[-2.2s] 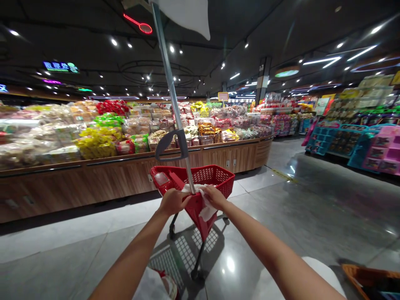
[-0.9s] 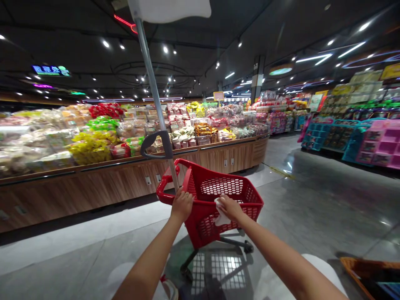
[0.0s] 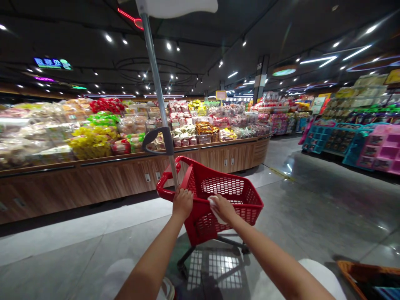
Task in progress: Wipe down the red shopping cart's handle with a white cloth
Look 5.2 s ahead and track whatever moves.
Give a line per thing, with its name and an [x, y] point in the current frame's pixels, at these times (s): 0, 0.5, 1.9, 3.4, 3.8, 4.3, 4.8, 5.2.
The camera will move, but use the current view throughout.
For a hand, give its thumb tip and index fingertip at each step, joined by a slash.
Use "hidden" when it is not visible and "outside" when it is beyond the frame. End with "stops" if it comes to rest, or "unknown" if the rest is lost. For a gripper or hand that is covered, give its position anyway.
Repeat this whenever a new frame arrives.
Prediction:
white cloth: [216, 212] [230, 218] [222, 217] [232, 219] [197, 213] [225, 217] [233, 216] [203, 208]
right hand: [212, 205]/[210, 198] [229, 211]/[227, 206] [222, 211]/[219, 206] [230, 206]/[232, 210] [196, 205]/[196, 202] [220, 209]/[220, 203] [233, 210]/[232, 207] [203, 205]/[203, 199]

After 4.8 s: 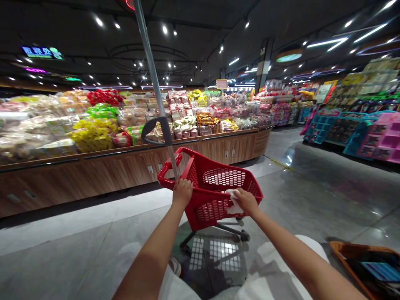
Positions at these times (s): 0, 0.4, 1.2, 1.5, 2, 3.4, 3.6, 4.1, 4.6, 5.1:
red shopping cart: [211, 188] [212, 187] [204, 180] [199, 179] [197, 180] [200, 183] stops
white cloth: [234, 203] [205, 196] [230, 207] [217, 208] [214, 214] [218, 217] [228, 204] [218, 218] [213, 226] [214, 221]
left hand: [192, 183]/[192, 187] [192, 182]/[192, 185] [206, 184]/[205, 182] [211, 197]/[211, 197] [205, 200]/[207, 193] [204, 204]/[208, 195] [202, 205]/[208, 196] [202, 205]/[207, 195] stops
right hand: [234, 197]/[232, 194] [205, 192]/[205, 187] [231, 204]/[228, 200] [220, 209]/[215, 203] [215, 215]/[209, 207] [219, 216]/[213, 211] [231, 206]/[226, 202] [219, 217]/[214, 211] [209, 221]/[204, 205] [210, 181]/[212, 186]

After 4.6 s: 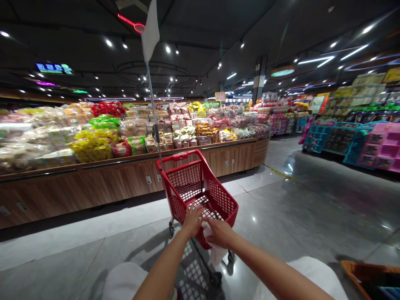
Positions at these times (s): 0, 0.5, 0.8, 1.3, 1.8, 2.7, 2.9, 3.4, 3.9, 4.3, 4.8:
red shopping cart: [198, 197] [196, 197] [197, 197] [199, 198] [199, 199] [202, 198] [206, 195] [211, 197] [214, 196] [212, 200] [219, 202]
white cloth: [213, 243] [213, 239] [210, 237] [218, 234] [226, 222] [217, 232] [220, 215] [218, 222] [224, 209] [233, 200] [208, 214]
left hand: [200, 218]/[206, 208] [198, 220]/[204, 210] [194, 221]/[194, 204] [199, 223]/[198, 205] [198, 220]/[198, 204] [198, 220]/[196, 214] [206, 219]/[205, 214] [198, 223]/[203, 215] [213, 215]/[211, 211] [202, 222]/[200, 219] [200, 223]/[201, 218]
right hand: [208, 237]/[203, 219] [209, 194]/[211, 199] [206, 241]/[198, 217] [216, 235]/[211, 228] [229, 222]/[225, 219] [218, 228]/[210, 226] [223, 215]/[217, 214] [224, 219]/[217, 218] [225, 208]/[221, 206] [234, 199]/[230, 196] [206, 218]/[201, 214]

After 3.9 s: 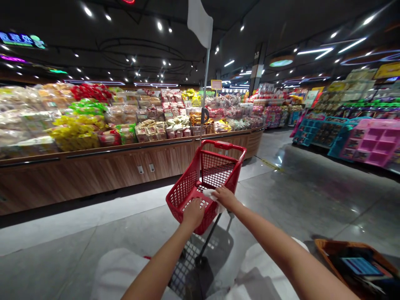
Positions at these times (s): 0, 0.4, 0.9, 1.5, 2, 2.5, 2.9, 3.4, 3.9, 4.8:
red shopping cart: [205, 187] [203, 190] [209, 192] [205, 191] [203, 188] [194, 186] [187, 184] [181, 185] [175, 186] [175, 187]
white cloth: [214, 198] [224, 190] [198, 204] [233, 178] [250, 168] [236, 174] [222, 176] [210, 173] [203, 183] [208, 181]
left hand: [203, 204]/[202, 200] [192, 211]/[191, 209] [191, 212]/[192, 207] [181, 203]/[181, 199] [210, 192]/[209, 182] [231, 182]/[228, 179] [202, 187]/[202, 190] unknown
right hand: [215, 197]/[212, 196] [224, 189]/[221, 186] [196, 207]/[192, 204] [236, 183]/[231, 179] [256, 171]/[247, 169] [242, 178]/[232, 174] [227, 177]/[219, 177] [213, 170]/[205, 166] [206, 175]/[198, 170] [216, 180]/[204, 179]

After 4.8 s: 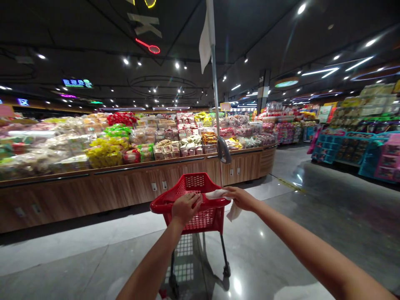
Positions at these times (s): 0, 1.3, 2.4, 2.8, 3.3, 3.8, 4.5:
red shopping cart: [193, 204] [202, 197] [207, 209] [211, 210] stops
white cloth: [225, 200] [222, 200] [201, 224] [225, 219] [207, 227] [233, 223] [236, 223]
left hand: [200, 201]/[201, 196] [223, 206]/[222, 203] [185, 208]/[186, 212] [201, 214]/[204, 213] [207, 206]/[201, 210] [199, 203]/[196, 208] [199, 204]/[197, 209]
right hand: [233, 199]/[220, 198] [225, 201]/[218, 194] [201, 214]/[197, 209] [226, 212]/[222, 207] [205, 213]/[202, 211] [232, 214]/[229, 210] [237, 215]/[234, 210]

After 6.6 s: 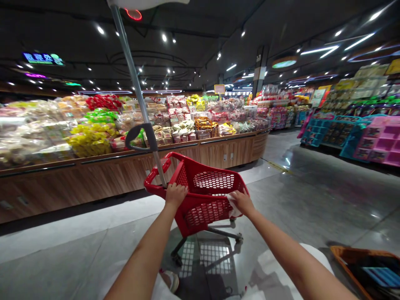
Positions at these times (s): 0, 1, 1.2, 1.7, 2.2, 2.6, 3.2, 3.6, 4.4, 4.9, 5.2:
red shopping cart: [200, 193] [193, 186] [192, 185] [192, 187] stops
white cloth: [233, 207] [224, 211] [220, 226] [214, 223] [218, 215] [220, 214] [222, 213] [210, 233] [213, 219] [209, 222] [210, 220]
left hand: [186, 187]/[183, 191] [205, 202]/[210, 194] [204, 203]/[209, 192] [198, 206]/[205, 194] [197, 205]/[204, 197] [198, 207]/[203, 205] [197, 207]/[203, 206] [197, 207]/[202, 203] [191, 205]/[195, 196] stops
right hand: [233, 199]/[229, 196] [225, 209]/[219, 206] [212, 215]/[209, 213] [211, 216]/[208, 215] [216, 216]/[211, 213] [224, 212]/[218, 209] [223, 212]/[218, 210] [206, 227]/[200, 219] [212, 215]/[209, 211] [208, 219]/[205, 214] [209, 220]/[206, 214]

